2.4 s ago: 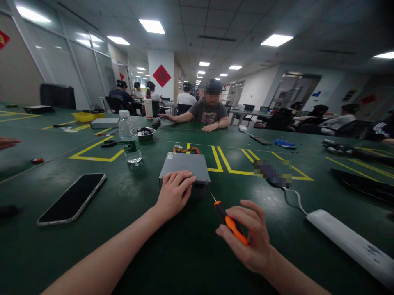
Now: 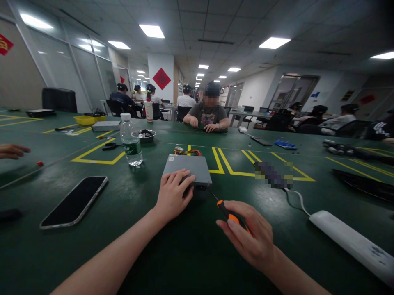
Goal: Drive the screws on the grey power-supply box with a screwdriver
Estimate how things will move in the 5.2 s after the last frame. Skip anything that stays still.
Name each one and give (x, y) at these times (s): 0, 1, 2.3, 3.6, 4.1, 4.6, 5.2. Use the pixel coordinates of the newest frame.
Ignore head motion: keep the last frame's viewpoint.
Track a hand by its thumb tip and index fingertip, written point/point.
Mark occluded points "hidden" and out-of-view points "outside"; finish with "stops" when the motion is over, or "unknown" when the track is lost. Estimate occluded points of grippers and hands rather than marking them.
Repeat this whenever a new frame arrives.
orange and black screwdriver: (229, 215) (216, 218) (204, 219) (212, 217) stops
right hand: (225, 218)/(225, 224) (217, 224)/(209, 213) (206, 231)/(205, 218) (212, 228)/(212, 217) (212, 230)/(213, 218) (210, 229)/(211, 219) (211, 229)/(216, 219)

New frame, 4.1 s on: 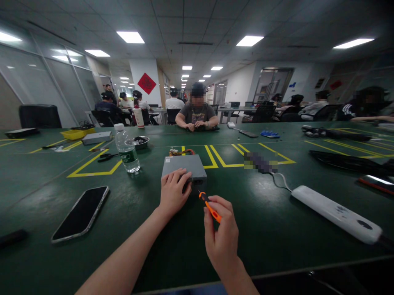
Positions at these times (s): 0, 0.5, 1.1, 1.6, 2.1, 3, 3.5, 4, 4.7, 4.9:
right hand: (210, 212)/(209, 202) (208, 213)/(208, 203) (209, 212)/(211, 202) (209, 212)/(211, 203) (209, 213)/(210, 204) (209, 211)/(210, 205) (210, 211)/(211, 205) (214, 211)/(220, 200) (207, 213)/(205, 207) (207, 212)/(205, 206)

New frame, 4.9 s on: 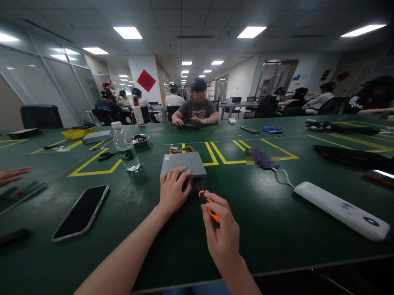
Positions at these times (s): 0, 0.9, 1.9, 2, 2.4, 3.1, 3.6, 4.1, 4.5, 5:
orange and black screwdriver: (208, 203) (223, 202) (225, 195) (226, 195) (224, 198) stops
right hand: (206, 211)/(203, 205) (221, 208)/(224, 199) (225, 204)/(221, 206) (228, 205)/(223, 205) (222, 205)/(219, 209) (219, 207)/(221, 211) (221, 206)/(220, 210) (221, 206)/(219, 208) (220, 206)/(221, 211) (219, 206)/(220, 208)

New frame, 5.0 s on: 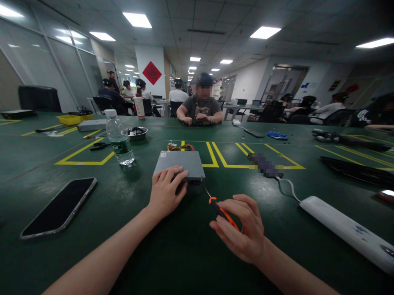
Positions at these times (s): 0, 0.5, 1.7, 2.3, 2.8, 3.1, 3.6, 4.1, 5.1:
orange and black screwdriver: (222, 213) (222, 212) (221, 213) (222, 213) (225, 208) (223, 212) (222, 211) (217, 217) (203, 218)
right hand: (217, 220)/(218, 222) (218, 216)/(217, 218) (220, 222)/(220, 224) (220, 213)/(216, 221) (222, 212)/(218, 218) (219, 213)/(215, 220) (220, 214)/(218, 220) (216, 220)/(217, 229) (201, 225)/(197, 231)

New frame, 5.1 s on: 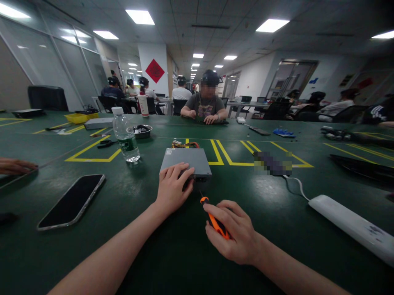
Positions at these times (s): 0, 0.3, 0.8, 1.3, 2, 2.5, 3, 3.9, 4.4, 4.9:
orange and black screwdriver: (212, 214) (212, 217) (211, 216) (213, 215) (212, 213) (214, 210) (217, 207) (216, 208) (224, 201) (218, 208)
right hand: (210, 221)/(206, 226) (212, 229)/(205, 231) (213, 229)/(207, 231) (212, 223)/(207, 225) (214, 227)/(207, 227) (216, 221)/(211, 222) (217, 218)/(211, 219) (211, 220)/(211, 225) (229, 204)/(226, 211) (221, 216)/(218, 217)

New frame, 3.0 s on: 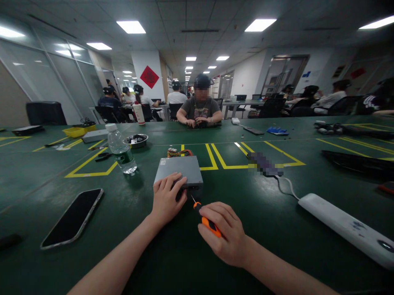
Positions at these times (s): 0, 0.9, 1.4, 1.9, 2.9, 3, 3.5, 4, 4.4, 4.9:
orange and black screwdriver: (205, 217) (205, 218) (211, 210) (208, 217) (204, 220) (205, 221) (202, 217) (200, 222) (204, 221) (202, 217)
left hand: (184, 190)/(187, 179) (183, 192)/(189, 178) (184, 190)/(188, 177) (182, 191)/(189, 177) (180, 193)/(187, 180) (181, 193)/(187, 181) (181, 194)/(187, 180) (179, 193)/(186, 180) (172, 196)/(180, 183) (182, 185)/(187, 172)
right hand: (205, 227)/(198, 229) (199, 229)/(198, 234) (214, 214)/(213, 220) (211, 223)/(208, 225) (201, 228)/(202, 216) (203, 226)/(204, 218) (201, 228)/(202, 212) (203, 231)/(196, 231) (207, 233)/(198, 231) (207, 228)/(202, 222)

